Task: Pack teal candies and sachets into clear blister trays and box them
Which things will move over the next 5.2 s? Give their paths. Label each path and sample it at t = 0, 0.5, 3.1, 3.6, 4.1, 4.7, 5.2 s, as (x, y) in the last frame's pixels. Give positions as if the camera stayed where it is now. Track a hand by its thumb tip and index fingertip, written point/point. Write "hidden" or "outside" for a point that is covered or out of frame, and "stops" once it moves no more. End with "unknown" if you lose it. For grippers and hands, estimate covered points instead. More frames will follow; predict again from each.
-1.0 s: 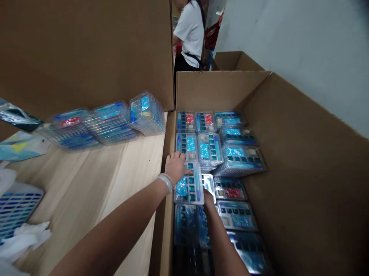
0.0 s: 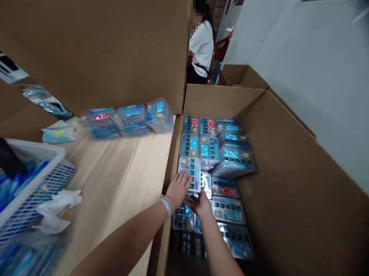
clear blister tray with teal candies and blue sachet: (189, 173) (193, 174) (193, 174) (193, 174) (193, 174) (191, 173) (206, 180)
stack of filled clear blister trays: (32, 255) (32, 255) (32, 274) outside stops
left hand: (185, 187)/(192, 176) (136, 252)/(167, 239) unknown
right hand: (203, 186)/(194, 187) outside/(160, 239) outside/(23, 256) outside (192, 173)/(197, 176) (193, 173)/(196, 172) unknown

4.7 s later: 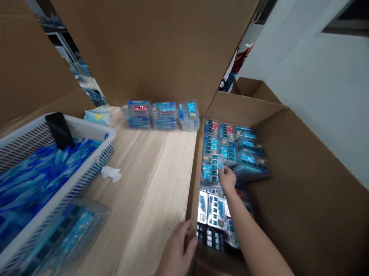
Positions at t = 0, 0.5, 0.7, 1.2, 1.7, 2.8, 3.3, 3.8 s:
clear blister tray with teal candies and blue sachet: (212, 169) (226, 177) (232, 181) (209, 219) (192, 248) outside stops
stack of filled clear blister trays: (68, 238) (68, 238) (68, 238) (68, 238) (68, 238) (82, 228) (84, 231) (83, 236)
left hand: (196, 237)/(195, 221) (183, 240)/(181, 229) (186, 244)/(184, 233) (188, 243)/(186, 229) (187, 258)/(187, 243) (73, 266)/(61, 236) (73, 266)/(63, 238) (78, 266)/(66, 240)

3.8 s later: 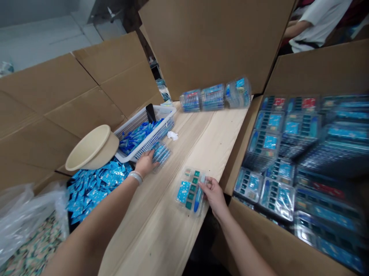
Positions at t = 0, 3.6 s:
clear blister tray with teal candies and blue sachet: (191, 191) (285, 143)
left hand: (158, 161)/(154, 150) (186, 219)/(181, 201)
right hand: (200, 182)/(204, 178) (259, 160)/(265, 145)

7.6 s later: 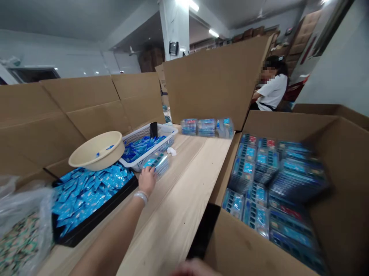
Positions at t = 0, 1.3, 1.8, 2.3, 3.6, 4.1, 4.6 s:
stack of filled clear blister trays: (157, 163) (156, 164) (156, 164) (156, 164) hidden (149, 175) (149, 175)
right hand: (175, 263)/(170, 262) (251, 162)/(254, 166) (246, 165)/(250, 161) (243, 162)/(250, 159) unknown

